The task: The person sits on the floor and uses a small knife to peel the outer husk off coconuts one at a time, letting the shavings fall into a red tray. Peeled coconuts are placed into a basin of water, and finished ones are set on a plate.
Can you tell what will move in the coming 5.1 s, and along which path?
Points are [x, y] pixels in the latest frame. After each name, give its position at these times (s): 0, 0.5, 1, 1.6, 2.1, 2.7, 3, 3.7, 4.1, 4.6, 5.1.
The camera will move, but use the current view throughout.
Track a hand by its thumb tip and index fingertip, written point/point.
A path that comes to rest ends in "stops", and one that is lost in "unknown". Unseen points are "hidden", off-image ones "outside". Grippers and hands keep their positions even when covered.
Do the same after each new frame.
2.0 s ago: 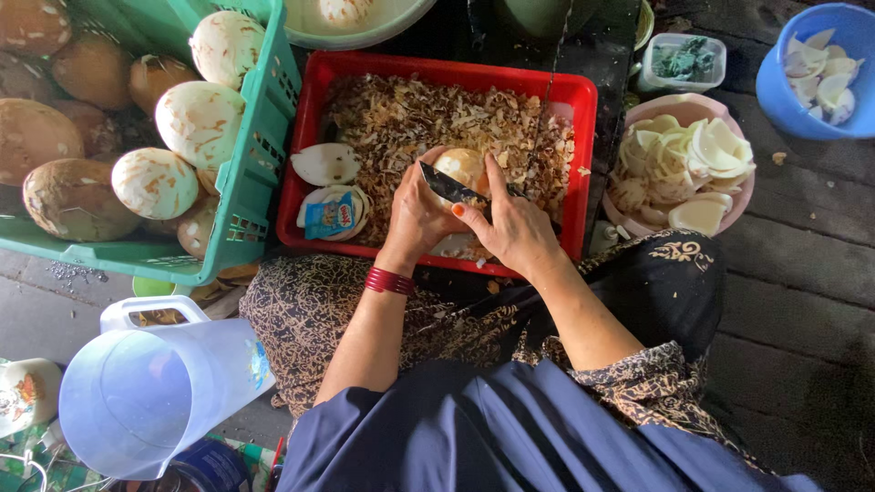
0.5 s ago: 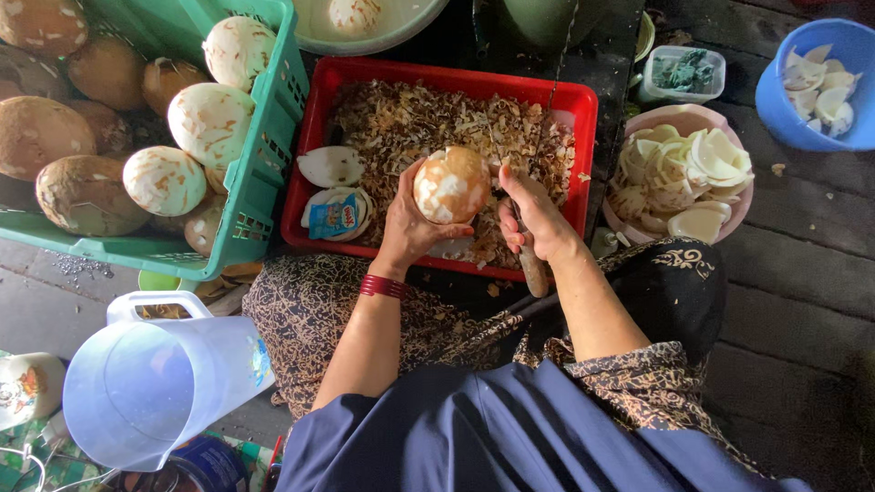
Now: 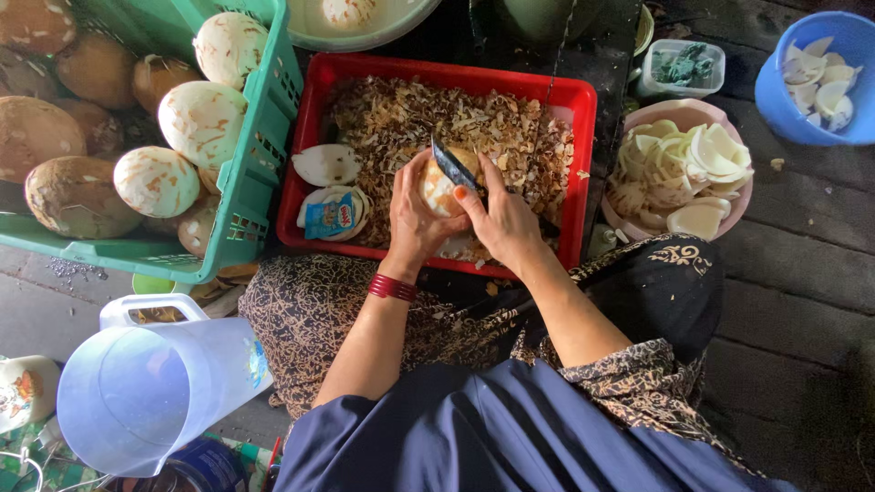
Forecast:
partly peeled coconut: [448, 183] [443, 195] [436, 197] [447, 195] [448, 192] [446, 193] [447, 187] [451, 190] [448, 191] [445, 192] [439, 189]
large wooden-handled knife: [473, 189] [508, 246] [513, 242] [503, 220] [503, 221] [506, 217] [464, 214] [505, 219] [473, 174] [496, 216] [506, 232]
left hand: [474, 215]/[430, 150] [461, 234]/[413, 155] [460, 226]/[401, 155] [474, 232]/[426, 159] [474, 225]/[426, 158] [467, 230]/[426, 156] [474, 232]/[427, 155] [472, 222]/[428, 155] [469, 231]/[428, 160] [469, 234]/[426, 154] [470, 229]/[418, 158]
right hand: [465, 193]/[489, 160] [486, 173]/[473, 180] [485, 174]/[485, 166] [478, 183]/[473, 175] [475, 181]/[471, 186] [484, 175]/[476, 180] [445, 220]/[482, 161] [491, 161]/[483, 196] [467, 179]/[484, 181] [481, 179]/[475, 187] [481, 176]/[473, 176]

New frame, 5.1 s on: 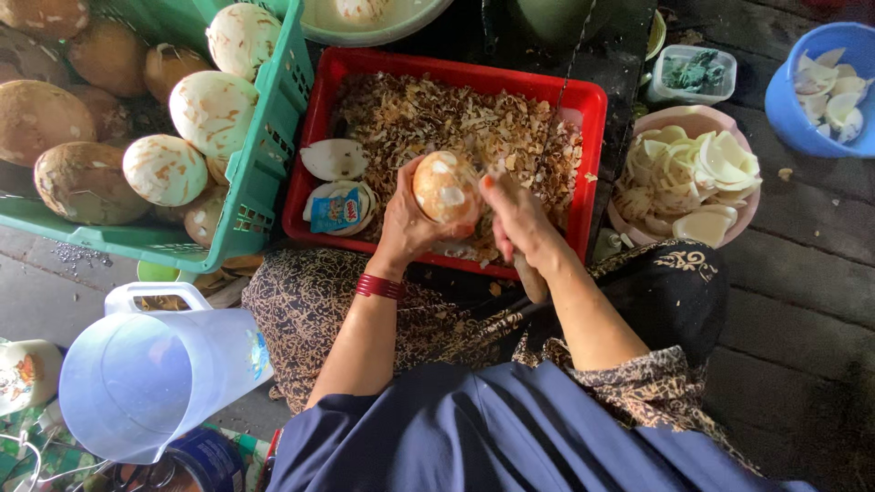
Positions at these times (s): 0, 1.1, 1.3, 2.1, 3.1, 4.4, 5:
partly peeled coconut: [446, 187] [451, 199] [451, 195] [453, 196] [455, 191] [463, 209] [466, 210]
large wooden-handled knife: [511, 232] [509, 203] [509, 230] [499, 130] stops
small black-handled peeler: [539, 217] [539, 217] [539, 217] [539, 217] [491, 179] [476, 143] [475, 142]
left hand: [476, 228]/[426, 156] [471, 234]/[431, 162] [469, 237]/[424, 158] [471, 235]/[427, 170] [480, 224]/[425, 167] [481, 240]/[466, 173] [478, 241]/[448, 177]
right hand: [489, 175]/[480, 176] [500, 165]/[488, 163] [497, 168]/[480, 174] [539, 176]/[531, 172] [494, 197]/[490, 166] [486, 181]/[477, 182] [479, 176]/[472, 179]

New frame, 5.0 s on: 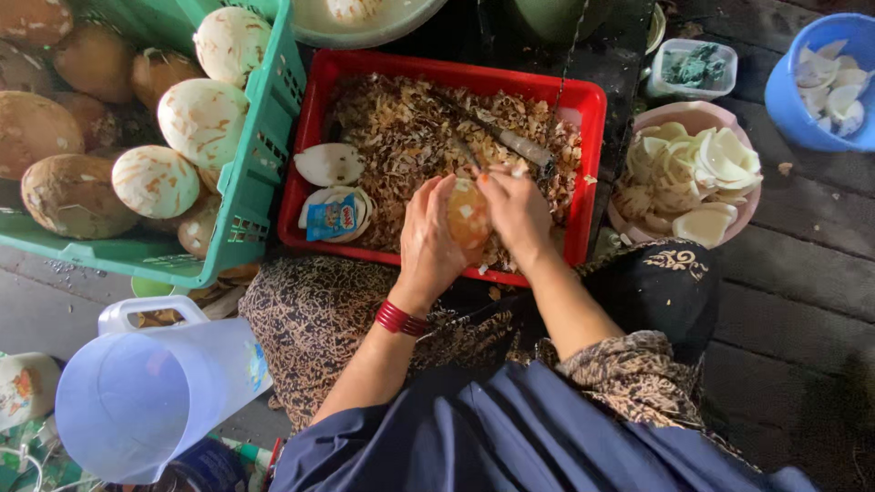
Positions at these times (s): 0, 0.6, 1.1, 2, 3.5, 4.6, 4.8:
partly peeled coconut: [465, 215] [455, 205] [463, 210] [459, 198] [462, 209] [464, 203] [458, 198]
small black-handled peeler: [473, 164] [431, 210] [479, 155] [436, 198] hidden [469, 152] [445, 185]
left hand: [477, 245]/[446, 182] [447, 209]/[444, 170] [476, 252]/[450, 183] [468, 213]/[458, 171] [485, 241]/[458, 171] [480, 239]/[453, 173] [472, 213]/[452, 166]
right hand: [477, 180]/[470, 182] [459, 214]/[462, 197] [475, 187]/[467, 175] [464, 190]/[465, 179] [475, 183]/[475, 165] [476, 174]/[469, 169] [472, 182]/[471, 182]

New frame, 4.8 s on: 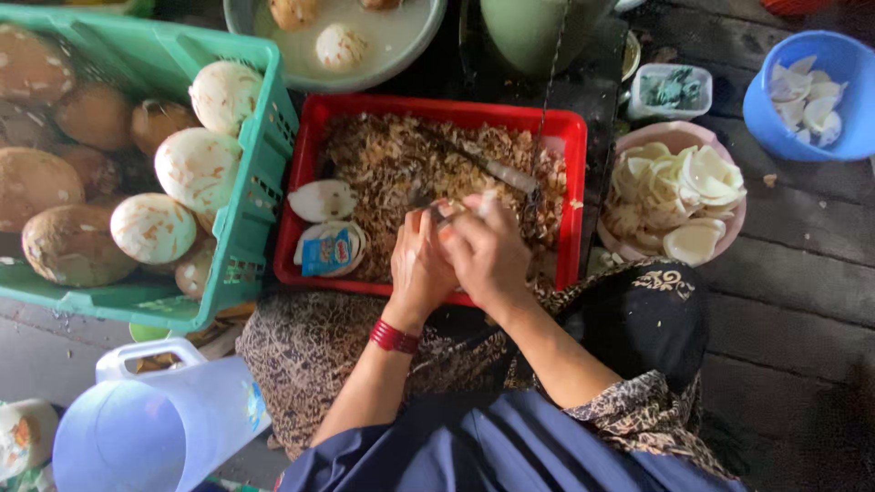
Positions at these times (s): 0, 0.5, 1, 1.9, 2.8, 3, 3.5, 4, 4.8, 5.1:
small black-handled peeler: [435, 215] [467, 183] [467, 180] [493, 192] [487, 190] [480, 172] [436, 205] [472, 176] [470, 180] [485, 179]
left hand: [463, 240]/[442, 195] [467, 262]/[449, 204] [469, 252]/[446, 197] [482, 255]/[454, 206] [474, 257]/[467, 207] [479, 253]/[420, 185] [474, 241]/[445, 190] [477, 258]/[453, 198] [479, 259]/[459, 200] [478, 257]/[445, 197]
right hand: [461, 211]/[460, 210] [475, 205]/[470, 207] [468, 205]/[460, 199] [502, 192]/[479, 192] [496, 191]/[479, 191] [483, 204]/[476, 200] [464, 204]/[465, 191] [475, 199]/[465, 197] [481, 202]/[475, 197] [487, 203]/[478, 200]

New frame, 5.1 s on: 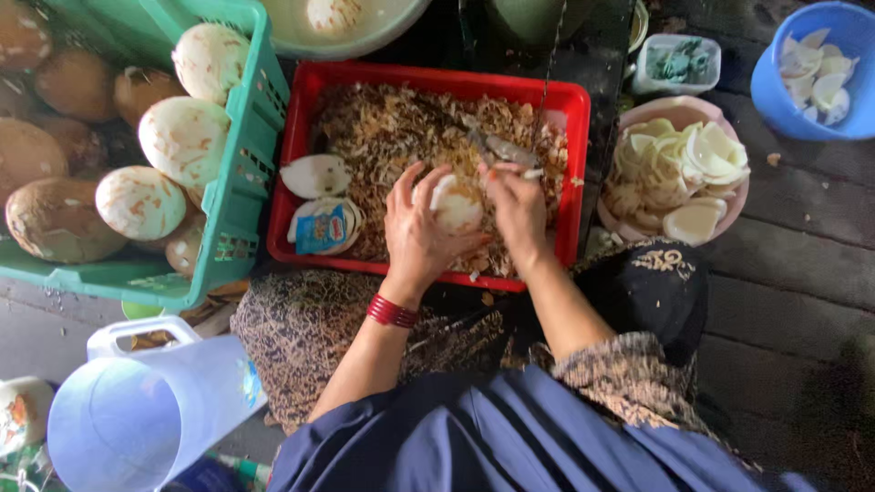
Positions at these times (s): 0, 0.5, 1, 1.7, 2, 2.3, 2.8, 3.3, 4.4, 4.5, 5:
partly peeled coconut: [455, 206] [449, 208] [450, 199] [450, 207] [454, 205] [453, 205] [447, 215] [441, 209] stops
small black-handled peeler: [484, 154] [458, 173] [429, 194] [437, 177] [490, 147] [473, 151] [491, 158] [460, 173] [462, 155] [457, 159] [428, 185]
left hand: [476, 235]/[442, 173] [482, 234]/[443, 171] [464, 206]/[440, 160] [473, 222]/[448, 170] [471, 232]/[444, 171] [466, 225]/[438, 173] [468, 268]/[398, 181] [474, 242]/[416, 172] [470, 240]/[435, 168] [462, 230]/[429, 179] [459, 217]/[430, 181]
right hand: [486, 180]/[476, 177] [462, 193]/[463, 179] [455, 197]/[457, 186] [467, 186]/[472, 181] [491, 167]/[481, 165] [475, 174]/[468, 165] [502, 170]/[490, 178] [479, 189]/[468, 188] [472, 183]/[461, 183] [462, 188]/[459, 191] [456, 193]/[454, 185]

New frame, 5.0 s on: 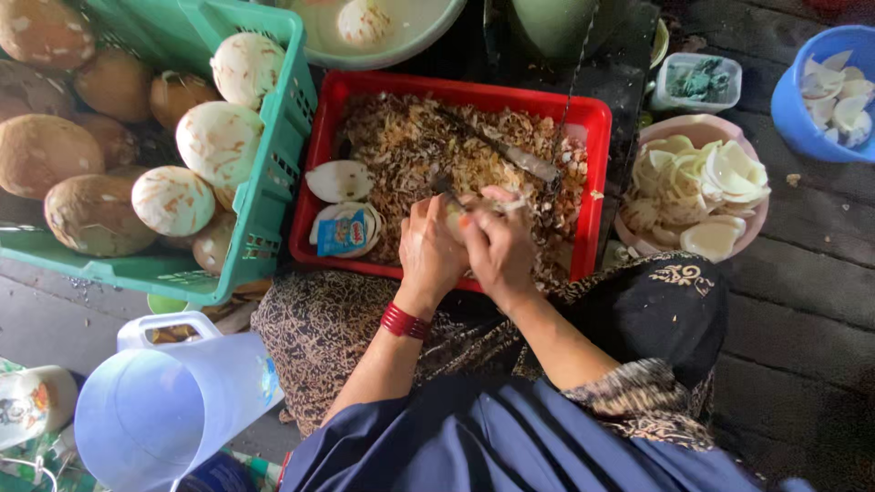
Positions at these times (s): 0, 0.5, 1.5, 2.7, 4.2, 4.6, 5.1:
partly peeled coconut: [457, 223] [468, 225] [466, 226] [474, 223] [468, 221] stops
small black-handled peeler: [448, 193] [488, 177] [476, 169] [497, 169] [479, 170] [482, 166] hidden
left hand: [477, 225]/[450, 189] [479, 251]/[462, 196] [483, 252]/[458, 192] [488, 257]/[471, 193] [490, 251]/[462, 182] [466, 239]/[466, 183] [489, 248]/[454, 188]
right hand: [476, 201]/[474, 193] [490, 192]/[478, 195] [482, 195]/[475, 192] [504, 183]/[492, 185] [480, 192]/[478, 177] [490, 189]/[481, 195] [473, 204]/[473, 206]

